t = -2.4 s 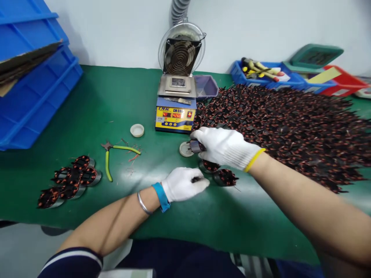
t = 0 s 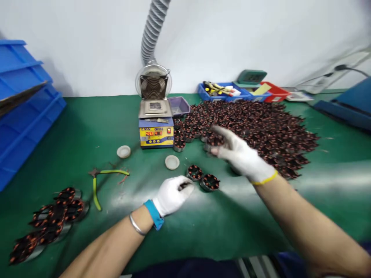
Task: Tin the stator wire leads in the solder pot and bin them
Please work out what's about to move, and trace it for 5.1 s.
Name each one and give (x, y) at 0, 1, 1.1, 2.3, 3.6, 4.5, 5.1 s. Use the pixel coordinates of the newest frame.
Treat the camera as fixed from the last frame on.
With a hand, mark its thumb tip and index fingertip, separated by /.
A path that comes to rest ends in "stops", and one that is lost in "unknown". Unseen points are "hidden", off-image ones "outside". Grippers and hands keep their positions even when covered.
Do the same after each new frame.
copper-wound stator: (213, 141) hidden hidden hidden hidden hidden (207, 195)
copper-wound stator: hidden (197, 196) (193, 200) (191, 203) (210, 185) (210, 183) (189, 155)
left hand: (192, 188)/(194, 186) (201, 197)/(195, 182) (200, 192)/(194, 185) (166, 167)/(166, 181) (194, 203)/(183, 211) (184, 175)/(177, 187) (186, 187)/(179, 195)
right hand: (213, 153)/(213, 136) (199, 195)/(183, 177) (196, 199)/(184, 183) (202, 196)/(204, 200) (208, 187)/(206, 166) (207, 187)/(201, 167) (190, 163)/(186, 150)

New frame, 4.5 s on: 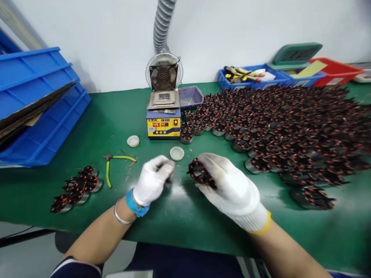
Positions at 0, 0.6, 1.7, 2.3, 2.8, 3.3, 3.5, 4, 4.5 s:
copper-wound stator: (200, 171) (192, 146) (174, 144) (163, 81) (166, 77) (192, 99) (221, 138) (227, 170) (227, 170)
copper-wound stator: hidden hidden hidden hidden hidden hidden hidden (259, 163) (176, 188)
left hand: (178, 163)/(171, 173) (186, 176)/(178, 183) (188, 174)/(183, 180) (187, 174)/(183, 177) (188, 173)/(184, 175) (185, 171)/(183, 175) (184, 170)/(183, 174) (184, 168)/(183, 172) (179, 179)/(184, 166)
right hand: (203, 177)/(194, 155) (193, 154)/(189, 141) (171, 140)/(177, 141) (163, 85)/(167, 82) (163, 86)/(172, 88) (193, 111)/(198, 101) (211, 144)/(217, 127) (251, 168)/(259, 150) (183, 193)/(169, 170)

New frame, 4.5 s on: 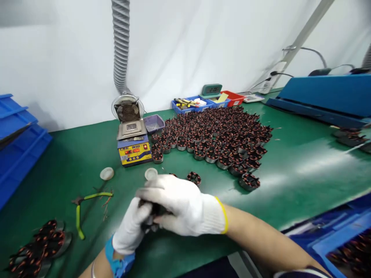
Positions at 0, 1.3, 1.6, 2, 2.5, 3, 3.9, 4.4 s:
copper-wound stator: (152, 210) (154, 205) (159, 210) (133, 185) (142, 195) (155, 177) (160, 170) (154, 171)
right hand: (157, 212)/(141, 194) (151, 198)/(158, 202) (155, 200)/(158, 199) (157, 184)/(152, 176) (152, 195)/(140, 184) (160, 181)/(152, 170) (166, 176)/(161, 165) (160, 175)/(157, 168)

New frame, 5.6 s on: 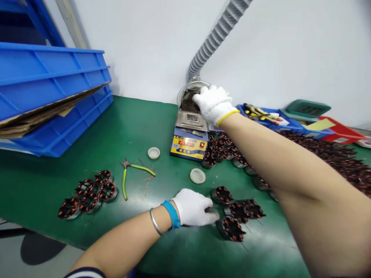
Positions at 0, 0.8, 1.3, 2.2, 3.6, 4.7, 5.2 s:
copper-wound stator: (197, 100) (205, 100) (256, 181) (239, 195) (239, 195) hidden hidden
copper-wound stator: hidden hidden hidden (227, 162) (200, 191) (227, 225) (233, 228)
left hand: (219, 218)/(203, 214) (217, 215)/(203, 212) (213, 209)/(202, 209) (213, 206)/(201, 209) (194, 170)/(207, 184) (217, 188)/(212, 202) (224, 195)/(224, 213)
right hand: (201, 102)/(199, 99) (197, 104)/(207, 106) (248, 182)/(244, 164) (227, 169)/(229, 162) (214, 188)/(209, 185) (251, 219)/(243, 224) (248, 215)/(238, 220)

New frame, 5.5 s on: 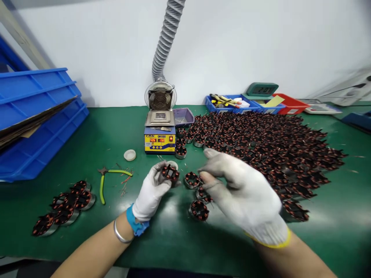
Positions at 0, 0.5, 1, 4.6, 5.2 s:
copper-wound stator: (170, 173) (175, 182) (180, 176) (199, 166) (204, 171)
left hand: (172, 180)/(167, 164) (153, 167)/(151, 155) (137, 156)/(146, 170) (158, 158)/(159, 164) (158, 158)/(157, 165)
right hand: (200, 175)/(197, 180) (179, 185)/(165, 168) (191, 177)/(176, 159) (205, 169)/(203, 160) (184, 160)/(183, 157)

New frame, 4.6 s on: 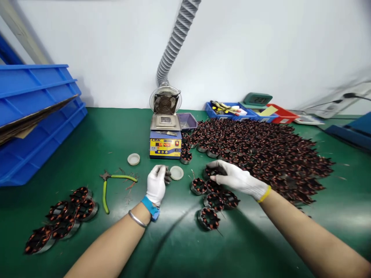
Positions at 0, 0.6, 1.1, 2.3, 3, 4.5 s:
copper-wound stator: (212, 173) (220, 179) (220, 179) (220, 179) hidden hidden
copper-wound stator: (186, 157) (188, 157) (180, 188) (193, 212) (185, 183) (199, 179)
left hand: (167, 164)/(167, 169) (168, 164)/(165, 170) (174, 174)/(177, 177) unknown
right hand: (212, 175)/(209, 166) (191, 165)/(190, 163) (182, 187)/(177, 183) (195, 198)/(191, 202) (204, 188)/(203, 193) (204, 184)/(187, 167)

